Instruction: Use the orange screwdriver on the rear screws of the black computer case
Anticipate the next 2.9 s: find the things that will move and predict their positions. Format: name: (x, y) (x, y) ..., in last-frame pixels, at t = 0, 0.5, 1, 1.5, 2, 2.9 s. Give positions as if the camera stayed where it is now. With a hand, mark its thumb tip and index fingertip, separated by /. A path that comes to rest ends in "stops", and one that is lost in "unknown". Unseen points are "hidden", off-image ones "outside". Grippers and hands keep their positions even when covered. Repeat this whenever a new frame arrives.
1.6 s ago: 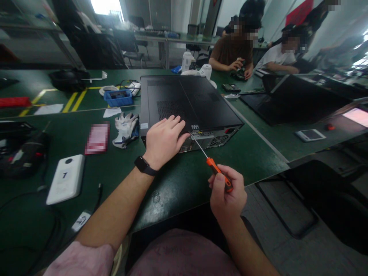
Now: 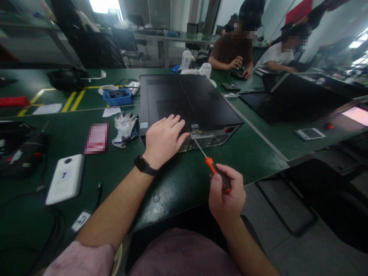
left hand: (187, 132)/(185, 123) (186, 132)/(185, 123) (187, 133)/(186, 123) (187, 132)/(185, 123) (187, 132)/(186, 123) (179, 126)/(176, 111)

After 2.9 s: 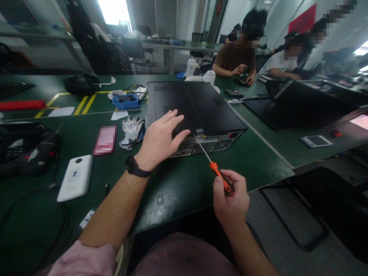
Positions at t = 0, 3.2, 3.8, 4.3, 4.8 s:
left hand: (185, 130)/(182, 117) (133, 115)/(129, 119) (149, 98)/(147, 96) (192, 125)/(191, 121) (194, 133)/(192, 132)

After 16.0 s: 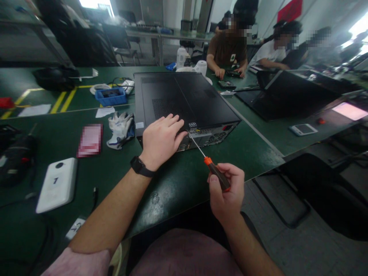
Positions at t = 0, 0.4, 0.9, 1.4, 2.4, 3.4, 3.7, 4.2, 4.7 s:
right hand: (212, 174)/(218, 166) (217, 172)/(219, 165) (220, 170)/(220, 164) (217, 169)/(221, 161) (215, 169)/(215, 164) (216, 172)/(215, 166) stops

